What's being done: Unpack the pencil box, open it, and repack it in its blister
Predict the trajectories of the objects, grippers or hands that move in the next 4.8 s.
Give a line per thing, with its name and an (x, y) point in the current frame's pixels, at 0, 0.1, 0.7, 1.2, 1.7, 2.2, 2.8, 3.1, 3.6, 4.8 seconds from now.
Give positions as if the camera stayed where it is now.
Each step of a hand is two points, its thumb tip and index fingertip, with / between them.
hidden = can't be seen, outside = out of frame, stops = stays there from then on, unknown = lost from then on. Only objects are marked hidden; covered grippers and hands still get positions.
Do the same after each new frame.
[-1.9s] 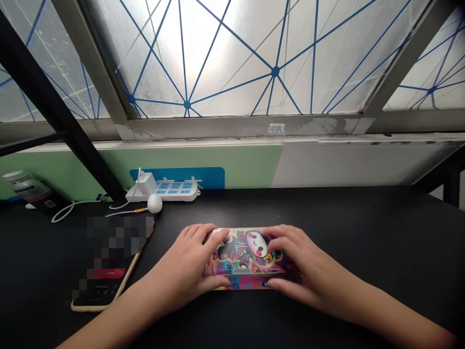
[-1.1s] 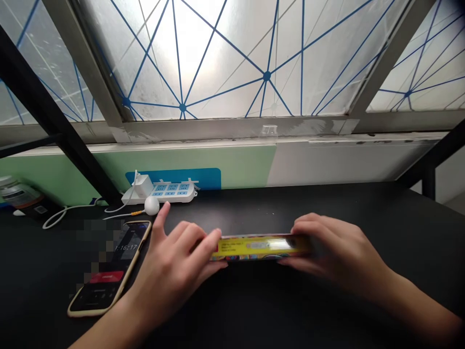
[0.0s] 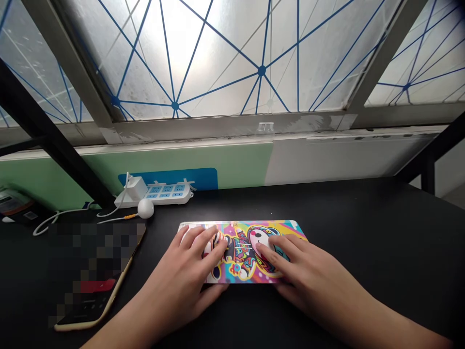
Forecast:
green cartoon pencil box: hidden hidden hidden hidden hidden (223, 261) (223, 261) (223, 261) (223, 261) (224, 242)
colorful printed backing card: (243, 252) (245, 252) (244, 253) (262, 251) (277, 249) (311, 247) (327, 248) (331, 256) (308, 248) (244, 306)
clear plastic blister tray: hidden hidden hidden hidden hidden (230, 278) (235, 254) (235, 258) (225, 254) (231, 236)
left hand: (222, 277)/(229, 243) (222, 277)/(230, 235) (222, 293)/(218, 232) (228, 292)/(220, 229) (229, 297)/(217, 228) (229, 292)/(218, 230) (225, 283)/(218, 230) (220, 273)/(216, 232) (230, 290)/(228, 238) (215, 251)/(219, 233)
right hand: (282, 272)/(257, 248) (277, 276)/(253, 248) (271, 325)/(245, 252) (307, 317)/(270, 247) (247, 308)/(229, 244) (285, 298)/(262, 240) (289, 280)/(259, 246) (284, 290)/(255, 251) (262, 284)/(240, 245) outside/(169, 320)

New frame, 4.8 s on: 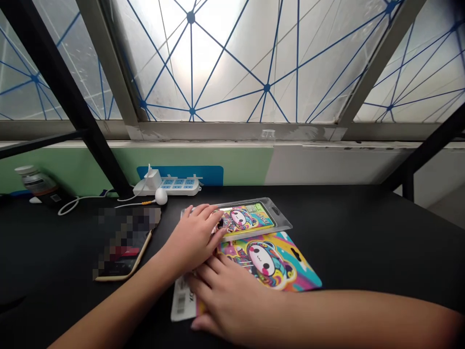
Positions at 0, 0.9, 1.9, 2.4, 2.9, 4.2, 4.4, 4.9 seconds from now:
green cartoon pencil box: (232, 220) (236, 220) (234, 219) (237, 223) (244, 274) (252, 274) (253, 272) (257, 274)
colorful printed backing card: (246, 271) (237, 267) (186, 246) stops
left hand: (224, 228)/(227, 216) (219, 226)/(225, 213) (219, 227)/(222, 210) (211, 234)/(215, 218) (199, 300)/(205, 258) (198, 298)/(200, 251) (196, 290)/(201, 252) (201, 287)/(210, 259)
right hand: (190, 325)/(187, 276) (205, 307)/(189, 277) (247, 229)/(251, 211) (268, 230)/(267, 221) (290, 304)/(280, 267) (306, 316)/(289, 253) (303, 298)/(290, 257) (301, 263)/(289, 242)

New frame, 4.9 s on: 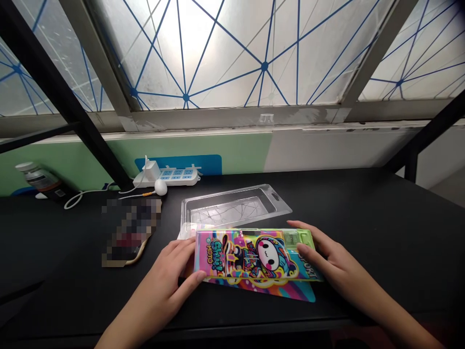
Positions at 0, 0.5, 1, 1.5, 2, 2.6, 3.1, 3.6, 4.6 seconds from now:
green cartoon pencil box: (254, 255) (247, 257) (243, 258) (240, 256) (248, 254) (247, 249) (244, 238) (231, 198) (233, 203)
colorful printed backing card: (258, 287) (258, 287) (258, 287) (258, 287) (258, 287) (258, 287) (258, 287) (258, 287) (233, 227)
clear plastic blister tray: (234, 207) (234, 207) (234, 207) (234, 207) (234, 207) (234, 207) (234, 207) (234, 207) (235, 190)
left hand: (201, 268)/(209, 244) (200, 280)/(198, 230) (201, 279)/(197, 230) (188, 280)/(198, 235) (197, 271)/(198, 231) (191, 275)/(190, 228) (197, 254)/(189, 212) (205, 206)/(197, 186) (209, 226)/(215, 205)
right hand: (296, 244)/(286, 225) (287, 241)/(280, 230) (237, 241)/(241, 241) (262, 293)/(256, 281) (304, 310)/(287, 234) (297, 259)/(291, 223) (297, 256)/(289, 227) (264, 205)/(261, 192) (254, 255)/(236, 237)

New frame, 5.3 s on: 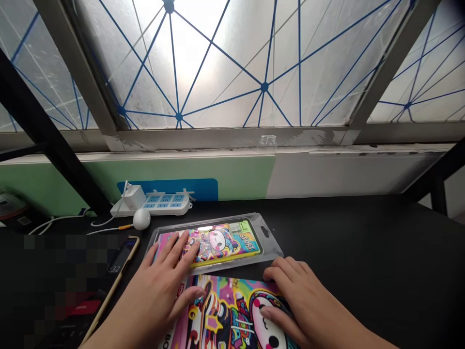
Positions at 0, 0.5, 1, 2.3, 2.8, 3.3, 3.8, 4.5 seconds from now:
green cartoon pencil box: (211, 246) (206, 249) (209, 261) (209, 261) (209, 261) (209, 261) (209, 261) hidden
colorful printed backing card: (236, 318) (257, 332) hidden (329, 277) (336, 273) (310, 297) (325, 307) (244, 301)
clear plastic blister tray: (215, 246) (212, 251) (212, 262) (222, 272) (220, 278) (226, 328) hidden outside
left hand: (202, 284)/(202, 244) (195, 277)/(197, 247) (190, 273)/(197, 257) (194, 280)/(206, 248) (194, 283)/(205, 249) (204, 310)/(219, 267) (148, 265)/(183, 234) (178, 260)/(174, 229)
right hand: (262, 306)/(264, 288) (301, 321)/(301, 302) unknown

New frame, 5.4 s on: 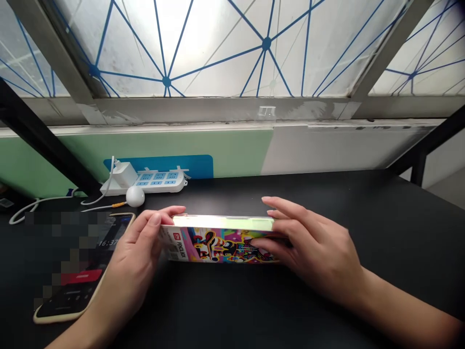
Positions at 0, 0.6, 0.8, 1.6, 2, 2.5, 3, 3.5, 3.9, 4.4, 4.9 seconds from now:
green cartoon pencil box: (224, 223) (225, 251) (224, 252) (222, 248) (228, 256) hidden hidden hidden hidden (199, 253) (199, 253)
colorful printed backing card: (225, 245) (227, 282) (226, 283) (222, 220) (239, 233) (234, 242) (235, 241) (252, 240) (259, 235) (279, 234) (281, 223)
clear plastic blister tray: (224, 218) (227, 254) (226, 255) (222, 249) (228, 258) hidden hidden hidden hidden (200, 268) (200, 238)
left hand: (159, 212)/(171, 225) (192, 267)/(202, 241) (198, 279)/(212, 238) (189, 249)/(184, 209) (192, 258)/(189, 254) (199, 274)/(208, 235) (200, 272)/(201, 218) (201, 270)/(201, 218) (202, 269)/(201, 219) (203, 269)/(200, 219) (200, 259)/(195, 218)
right hand: (259, 239)/(270, 235) (249, 271)/(248, 272) (245, 278)/(248, 276) (258, 259)/(267, 225) (261, 246)/(248, 236) (243, 270)/(234, 239) (251, 323)/(224, 249) (280, 306)/(257, 251) (241, 294)/(229, 237) (272, 285)/(252, 239) (241, 274)/(230, 223)

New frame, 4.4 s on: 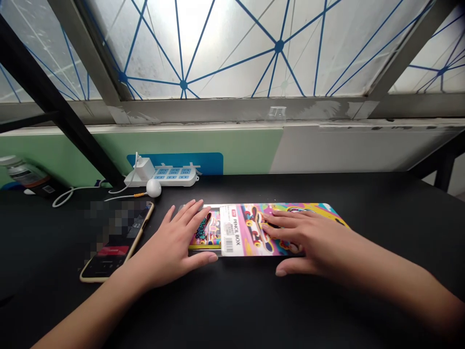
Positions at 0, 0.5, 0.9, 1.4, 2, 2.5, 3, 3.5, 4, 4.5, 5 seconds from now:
green cartoon pencil box: (211, 230) (211, 230) (211, 230) (211, 230) (211, 230) (211, 230) (231, 208) (238, 211) (247, 231) (253, 293) (263, 313)
colorful printed backing card: (285, 230) (288, 219) (288, 218) (324, 225) (275, 279) (250, 251) stops
clear plastic blister tray: (211, 252) (210, 231) (174, 223) (235, 228) (229, 214) (233, 210) (242, 208) stops
left hand: (214, 253)/(211, 210) (211, 243)/(207, 209) (240, 229)/(229, 197) (233, 231)/(228, 204) (232, 216)/(227, 196) (231, 213)/(231, 201) (221, 211)/(222, 199) (224, 211)/(221, 194) (208, 232)/(210, 214) (210, 301)/(214, 256) (199, 300)/(185, 239)
right hand: (276, 271)/(259, 231) (248, 261)/(238, 215) (240, 252)/(232, 215) (300, 237)/(276, 218) (238, 320)/(217, 288) (210, 290)/(204, 272) (251, 201)/(249, 193) (255, 215)/(259, 196) (283, 221)/(275, 208) (292, 291)/(285, 274) (305, 258)/(292, 246)

